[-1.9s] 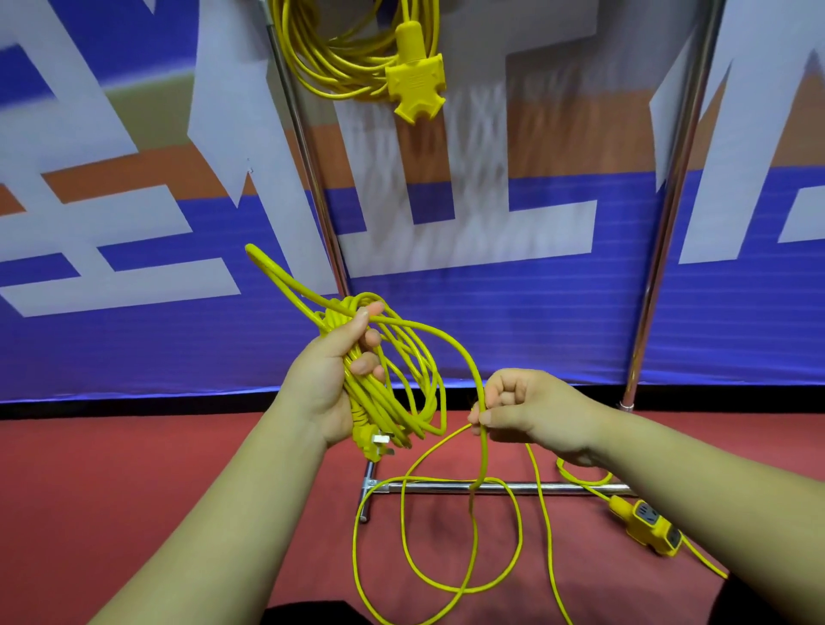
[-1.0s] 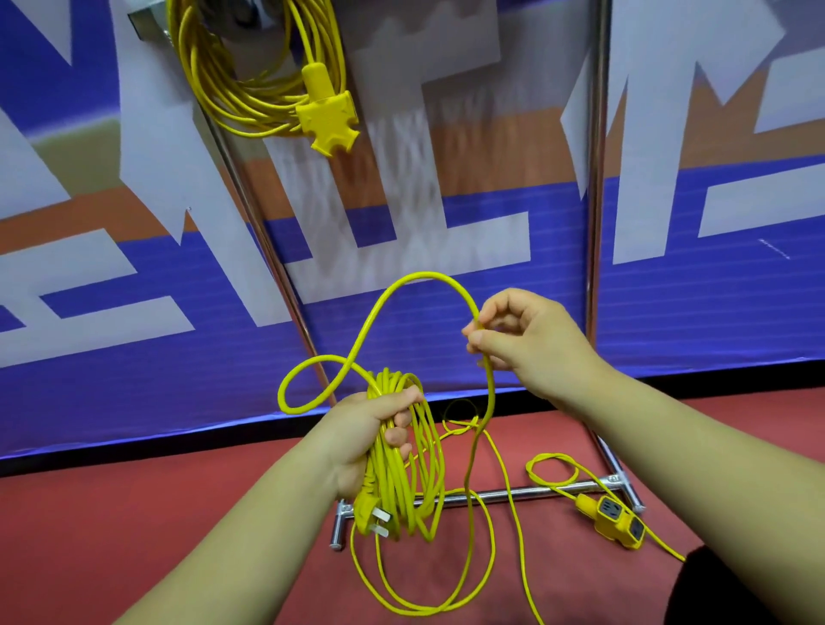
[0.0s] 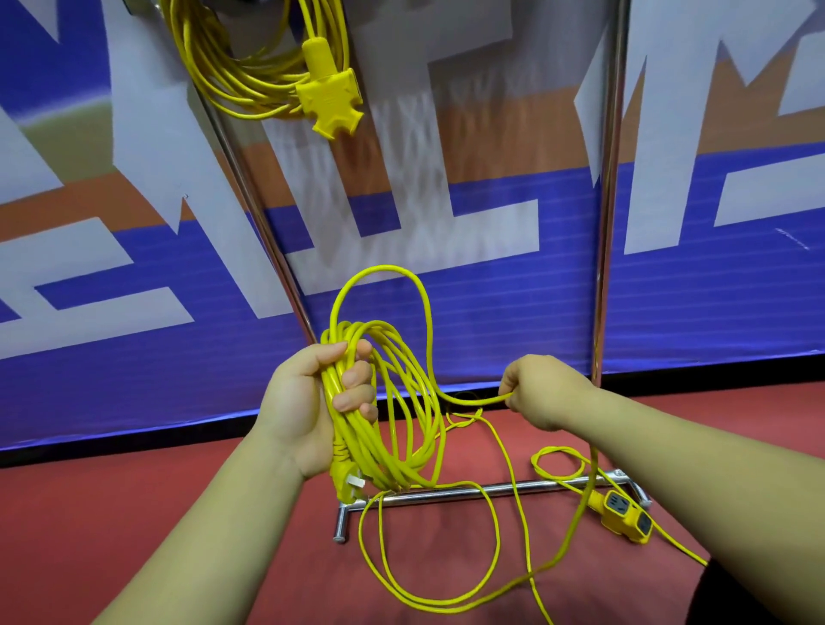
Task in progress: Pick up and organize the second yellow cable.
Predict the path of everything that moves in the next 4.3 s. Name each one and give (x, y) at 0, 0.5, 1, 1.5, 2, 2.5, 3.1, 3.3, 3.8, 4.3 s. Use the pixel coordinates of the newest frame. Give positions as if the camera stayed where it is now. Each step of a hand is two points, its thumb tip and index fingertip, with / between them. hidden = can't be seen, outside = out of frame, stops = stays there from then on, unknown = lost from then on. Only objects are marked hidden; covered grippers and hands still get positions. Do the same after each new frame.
yellow extension cable: (384, 406) (352, 395) (393, 411) (425, 406) (374, 391) (418, 414) (438, 444) (440, 450) (466, 394) (450, 404)
left hand: (350, 345)/(370, 346) (324, 336)/(331, 348) (393, 365)/(403, 373) (446, 375)/(451, 381) (376, 346)/(382, 350) (425, 369)/(428, 388) (450, 446)/(440, 436) (448, 445)/(439, 425) (412, 385)/(414, 321) (408, 354)/(421, 298)
right hand: (514, 396)/(508, 399) (473, 475)/(472, 484) (455, 428)/(459, 409) (477, 377)/(495, 367) (513, 361)/(513, 358) (463, 368)/(454, 368) (475, 424)/(449, 312) (482, 416)/(445, 323) (492, 324)/(489, 274) (486, 370)/(463, 297)

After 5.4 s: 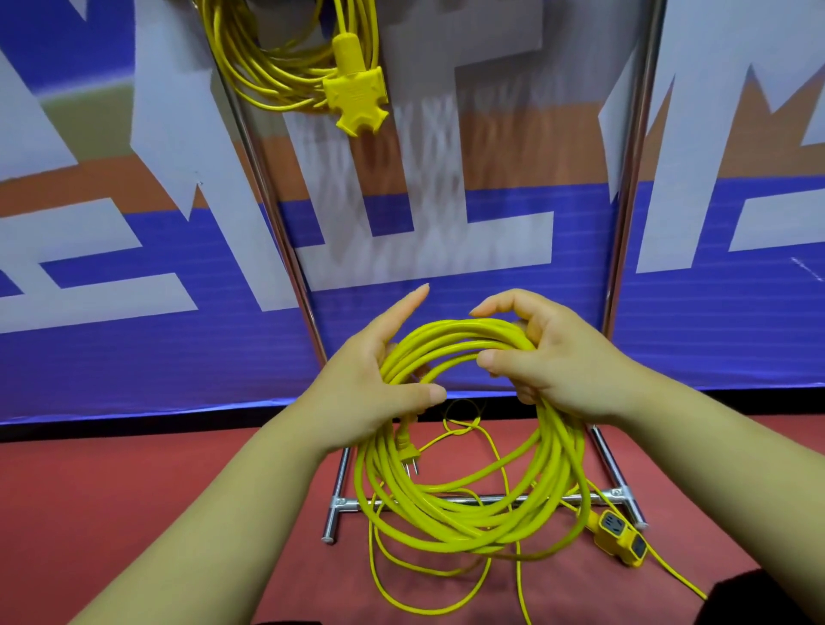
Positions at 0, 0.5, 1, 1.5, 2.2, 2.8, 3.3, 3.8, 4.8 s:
yellow extension cable: (467, 436) (444, 378) (446, 420) (421, 364) (434, 359) (437, 355) (385, 343) (394, 376) (456, 412)
left hand: (440, 392)/(434, 288) (379, 322)/(363, 253) (390, 361)/(389, 278) (345, 281)/(347, 236) (394, 362)/(372, 269) (352, 300)/(366, 244) (316, 284)/(294, 242) (343, 302)/(362, 280) (478, 368)/(488, 360)
right hand: (477, 356)/(473, 314) (485, 368)/(473, 309) (479, 336)/(467, 284) (487, 387)/(461, 335) (481, 311)/(474, 260) (487, 315)/(476, 265) (485, 374)/(472, 369) (507, 323)/(499, 326) (496, 300)/(518, 271)

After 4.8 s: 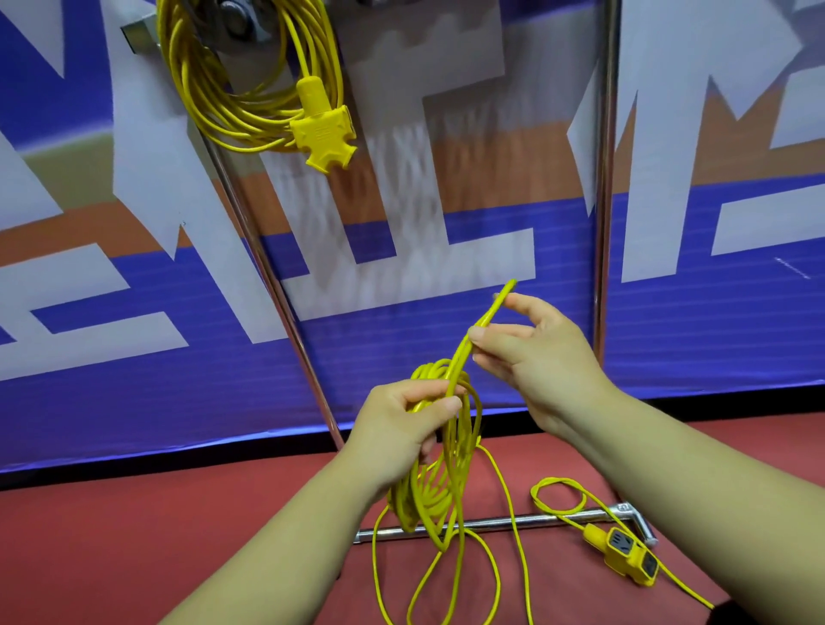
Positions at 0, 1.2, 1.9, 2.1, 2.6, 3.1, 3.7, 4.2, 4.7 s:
yellow extension cable: (438, 445) (356, 439) (340, 438) (338, 442) (400, 454) (410, 459) (396, 438) (409, 466) (388, 437)
left hand: (458, 397)/(467, 388) (326, 373)/(328, 348) (323, 377)/(305, 338) (336, 380)/(325, 346) (415, 402)/(412, 366) (414, 406)/(417, 364) (387, 383)/(384, 336) (411, 411)/(417, 359) (380, 384)/(376, 361)
right hand: (470, 327)/(493, 296) (481, 351)/(480, 357) (492, 480)/(459, 486) (444, 468)/(406, 472) (445, 397)/(472, 380) (465, 378)/(450, 370) (487, 387)/(482, 378) (462, 377)/(457, 373) (481, 397)/(487, 385)

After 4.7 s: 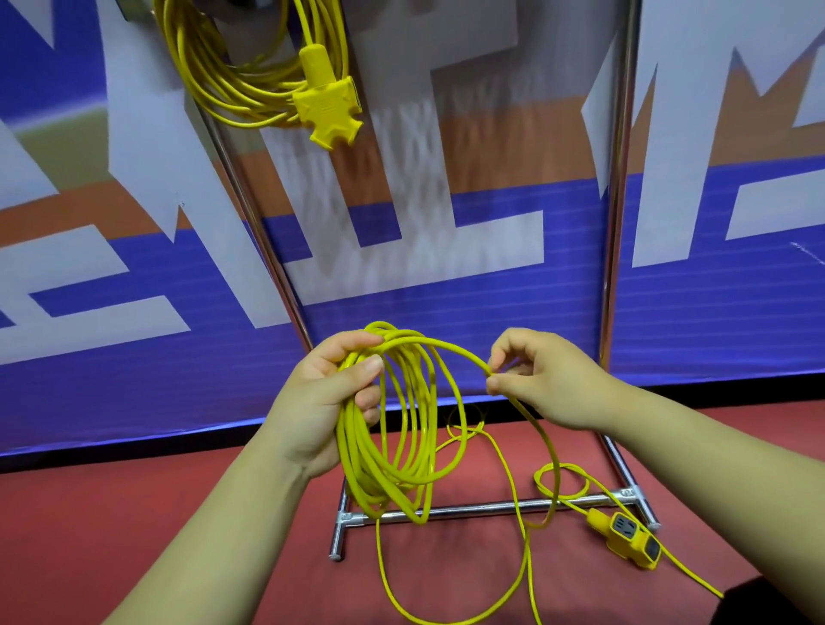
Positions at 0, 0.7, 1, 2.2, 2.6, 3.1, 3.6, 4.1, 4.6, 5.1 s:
yellow extension cable: (397, 423) (409, 460) (443, 460) (342, 405) (337, 447) (353, 425) (390, 431) (380, 423) (420, 433) (391, 408)
left hand: (389, 369)/(385, 345) (458, 412)/(456, 395) (489, 413)/(491, 407) (278, 326)/(291, 319) (329, 379)/(332, 358) (350, 373)/(350, 342) (386, 375)/(391, 349) (381, 370)/(379, 341) (435, 390)/(441, 364) (378, 358)/(380, 330)
right hand: (491, 382)/(497, 370) (461, 339)/(462, 323) (471, 328)/(474, 314) (423, 418)/(438, 406) (509, 430)/(500, 436) (476, 470)/(447, 478) (491, 350)/(481, 345) (496, 457)/(498, 459) (474, 362)/(472, 368) (519, 354)/(526, 348)

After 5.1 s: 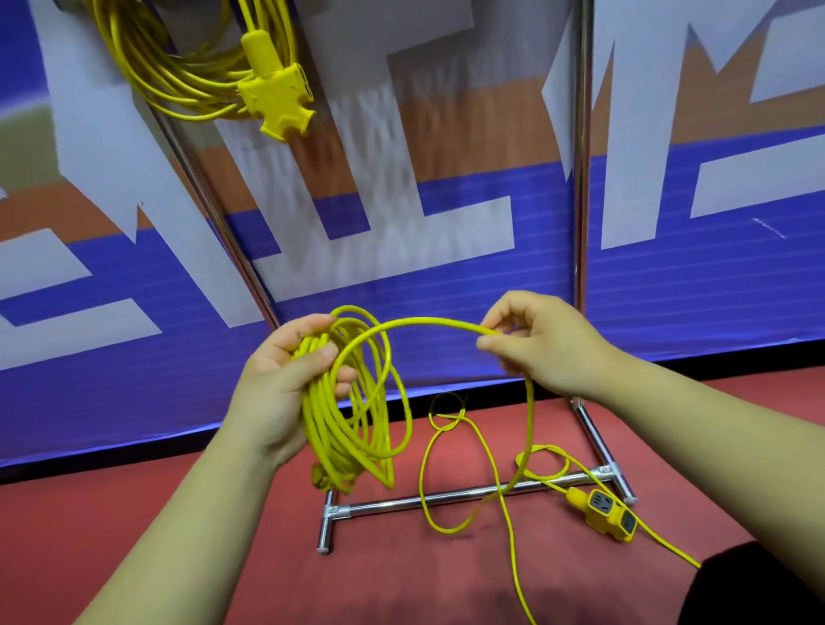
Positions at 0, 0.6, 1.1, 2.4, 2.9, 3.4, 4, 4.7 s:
yellow extension cable: (353, 402) (371, 423) (401, 434) (374, 429) (337, 418) (379, 467) (378, 408) (325, 416)
left hand: (337, 352)/(339, 324) (373, 377)/(377, 352) (423, 398)/(416, 357) (353, 370)/(364, 334) (316, 368)/(321, 347) (428, 408)/(429, 390) (360, 333)/(379, 334) (246, 332)/(270, 322)
right hand: (481, 341)/(487, 335) (440, 406)/(438, 402) (434, 369)/(435, 366) (451, 356)/(454, 353) (470, 375)/(481, 363) (430, 325)/(441, 313) (456, 428)/(466, 396) (415, 384)/(432, 382)

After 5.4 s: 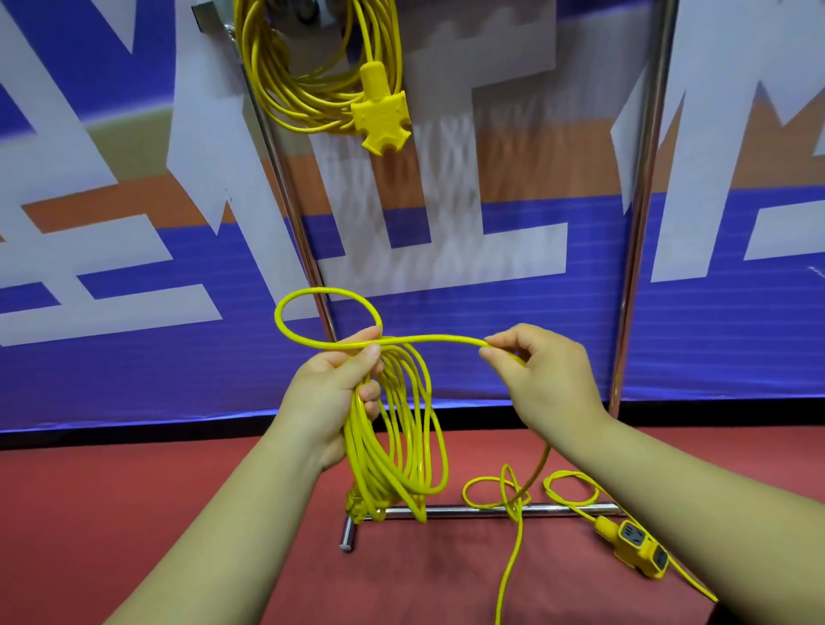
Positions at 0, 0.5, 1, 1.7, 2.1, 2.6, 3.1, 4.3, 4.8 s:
yellow extension cable: (394, 428) (383, 427) (377, 406) (465, 436) (430, 403) (456, 447) (437, 410) (411, 440) (477, 445)
left hand: (378, 345)/(386, 330) (371, 354)/(372, 334) (373, 350)/(374, 334) (490, 395)/(487, 362) (439, 364)/(434, 325) (469, 394)/(471, 346) (427, 332)/(438, 323) (464, 399)/(468, 384) (504, 389)/(501, 401)
right hand: (486, 346)/(485, 345) (522, 411)/(538, 427) (494, 462)/(460, 463) (487, 382)/(530, 360) (519, 405)/(524, 394) (496, 367)/(498, 357) (495, 442)/(515, 420) (513, 346)/(513, 327) (529, 335)/(534, 311)

